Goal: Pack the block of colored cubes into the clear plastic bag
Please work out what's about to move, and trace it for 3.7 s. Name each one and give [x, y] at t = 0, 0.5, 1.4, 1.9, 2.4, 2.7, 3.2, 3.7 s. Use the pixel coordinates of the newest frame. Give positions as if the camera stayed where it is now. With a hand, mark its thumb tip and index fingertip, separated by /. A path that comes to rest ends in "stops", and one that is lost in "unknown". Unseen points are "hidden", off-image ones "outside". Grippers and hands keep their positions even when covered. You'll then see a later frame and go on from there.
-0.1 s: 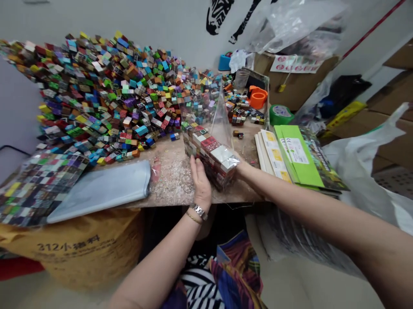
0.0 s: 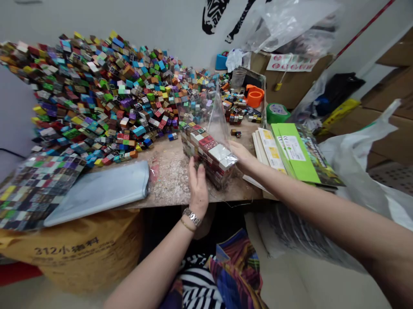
white and yellow label strip: [254, 182] [254, 182] [292, 173] [279, 159] stops
left hand: [200, 166]/[195, 156] [222, 189]/[219, 192] [215, 187]/[217, 191] [215, 187]/[217, 191] [215, 187]/[216, 191] [218, 187]/[218, 190] stops
right hand: [220, 143]/[216, 147] [238, 188]/[237, 191] [284, 157]/[286, 162] [279, 138]/[279, 141] [274, 145]/[276, 144] [241, 182]/[239, 184] [225, 185]/[227, 191] [226, 182]/[223, 185]

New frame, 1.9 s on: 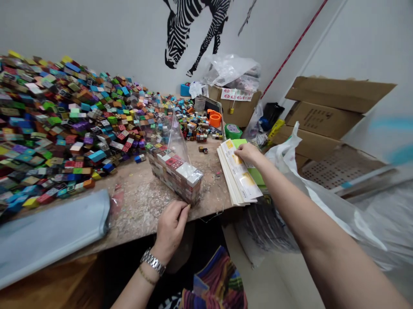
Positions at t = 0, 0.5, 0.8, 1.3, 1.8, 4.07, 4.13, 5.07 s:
clear plastic bag: [173, 154] [174, 156] [175, 154] [176, 155] [175, 154] [179, 157] [181, 157] [183, 155]
right hand: [237, 153]/[238, 155] [234, 159]/[236, 158] [211, 196]/[209, 198] [197, 202]/[200, 208] [198, 199]/[196, 202] [193, 198]/[199, 202] stops

